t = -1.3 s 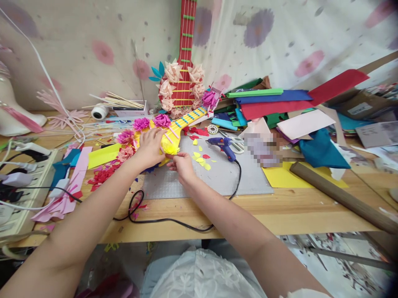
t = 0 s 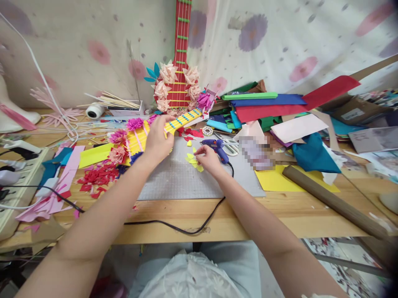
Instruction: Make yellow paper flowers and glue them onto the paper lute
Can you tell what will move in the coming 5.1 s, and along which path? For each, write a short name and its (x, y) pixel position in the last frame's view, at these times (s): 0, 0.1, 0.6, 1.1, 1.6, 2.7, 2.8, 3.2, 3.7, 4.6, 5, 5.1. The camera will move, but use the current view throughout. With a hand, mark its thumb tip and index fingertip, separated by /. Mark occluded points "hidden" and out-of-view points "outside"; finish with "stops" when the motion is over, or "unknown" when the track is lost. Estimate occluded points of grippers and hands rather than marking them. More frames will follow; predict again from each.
blue hot glue gun: (216, 146) (216, 146) (216, 146) (216, 146) (216, 146) (216, 146) (216, 146) (213, 150) (211, 152) (210, 151) (214, 148) (218, 144)
left hand: (170, 137)/(177, 120) (182, 148)/(191, 136) (186, 161)/(189, 152) (188, 160)/(189, 153) (187, 160)/(187, 152) (189, 156)/(187, 155) stops
right hand: (197, 158)/(197, 154) (199, 158)/(199, 156) (196, 163)/(195, 158) (199, 162)/(198, 157) (194, 160)/(191, 155) (216, 151)/(221, 151) (211, 149)/(217, 152) (208, 155)/(211, 158) (205, 157)/(208, 159) (205, 156)/(207, 158) (208, 153)/(211, 157) (211, 148)/(213, 154)

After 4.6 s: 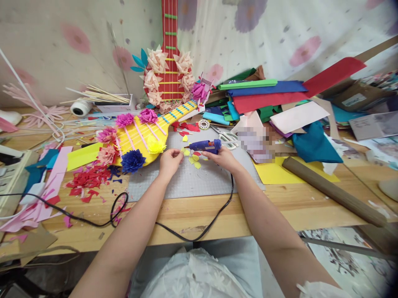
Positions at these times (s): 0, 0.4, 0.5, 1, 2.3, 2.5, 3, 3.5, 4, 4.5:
blue hot glue gun: (206, 147) (210, 142) (215, 139) stops
small yellow paper petal: (186, 152) (186, 153) (186, 152) (184, 147) (170, 157) (162, 158) (159, 155) (158, 155) (159, 152) (161, 150)
left hand: (184, 152)/(183, 153) (184, 153)/(183, 154) (184, 153)/(183, 154) (184, 149)/(183, 149) (146, 124)/(142, 120) (135, 126)/(123, 114) (137, 142)/(134, 126) (145, 153)/(146, 131) (156, 153)/(161, 131) (155, 152)/(161, 131)
right hand: (202, 152)/(204, 153) (204, 148)/(207, 152) (207, 143)/(209, 149) (212, 145)/(221, 145) (172, 157)/(179, 151) (163, 159)/(170, 152) (158, 157)/(167, 150) (159, 155)/(167, 149) (163, 152)/(168, 148) (163, 153)/(170, 146)

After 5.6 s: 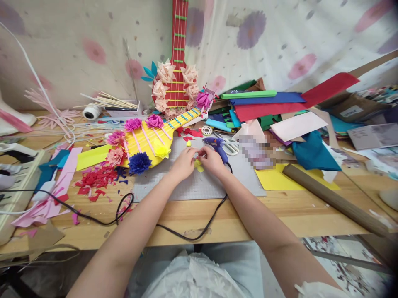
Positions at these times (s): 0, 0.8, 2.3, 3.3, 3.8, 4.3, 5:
blue hot glue gun: (216, 144) (216, 144) (212, 153) (214, 149) (215, 144) stops
left hand: (191, 159)/(200, 150) (186, 158)/(189, 155) (187, 156)/(187, 153) (188, 157)/(188, 154) (189, 158)/(186, 149) (189, 160)/(190, 146) (190, 158)/(185, 146)
right hand: (200, 157)/(199, 156) (223, 160)/(225, 158) (207, 158)/(211, 162) (210, 152)/(213, 159) (211, 150)/(220, 148) (196, 160)/(191, 155) (194, 158)/(196, 153)

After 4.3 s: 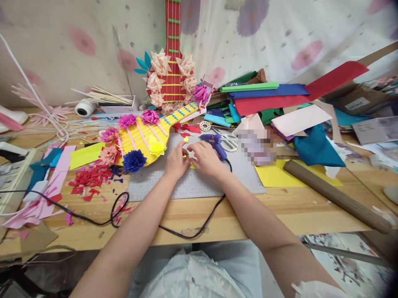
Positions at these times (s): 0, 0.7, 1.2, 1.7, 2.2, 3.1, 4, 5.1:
small yellow paper petal: (188, 155) (189, 152) (190, 153) (191, 147) (185, 151) (165, 150) (162, 149) hidden
left hand: (186, 157)/(187, 143) (187, 155)/(182, 143) (188, 158)/(187, 146) (182, 152)/(180, 141) (167, 151)/(170, 126) (161, 144)/(159, 123) (159, 144)/(158, 124) (158, 126)/(155, 116)
right hand: (193, 157)/(188, 152) (191, 155)/(193, 149) (193, 155)/(191, 150) (195, 153)/(197, 148) (188, 150)/(193, 145) (168, 149)/(173, 146) (163, 149)/(168, 146) (171, 146)/(175, 137)

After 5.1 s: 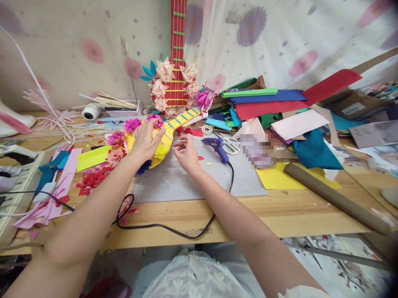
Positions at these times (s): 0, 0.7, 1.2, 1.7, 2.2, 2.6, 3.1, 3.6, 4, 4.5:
left hand: (164, 130)/(160, 121) (190, 159)/(190, 155) (191, 159)/(190, 157) (196, 160)/(190, 150) (190, 162)/(193, 153) (194, 158)/(194, 154) (193, 155)/(191, 155) stops
right hand: (175, 149)/(179, 141) (204, 157)/(200, 156) (205, 158)/(206, 157) (197, 157)/(198, 153) (200, 154)/(202, 152) (198, 155)/(201, 153) (216, 151)/(222, 147) (214, 154)/(217, 157) (212, 156)/(219, 161) (212, 157)/(218, 161)

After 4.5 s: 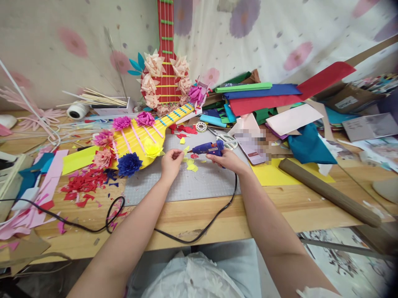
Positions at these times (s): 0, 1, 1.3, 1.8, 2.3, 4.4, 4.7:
small yellow paper petal: (186, 151) (187, 152) (186, 149) (155, 118) (131, 129) (148, 147) (147, 147)
left hand: (184, 152)/(183, 153) (185, 154)/(185, 154) (186, 154)/(185, 154) (155, 119)/(151, 119) (135, 136)/(130, 133) (146, 144)/(149, 148) (145, 140)/(149, 147)
right hand: (205, 155)/(212, 159) (205, 153)/(211, 158) (206, 146)/(210, 149) (208, 148)/(214, 146) (182, 161)/(188, 153) (155, 150)/(151, 144) (154, 150)/(151, 145)

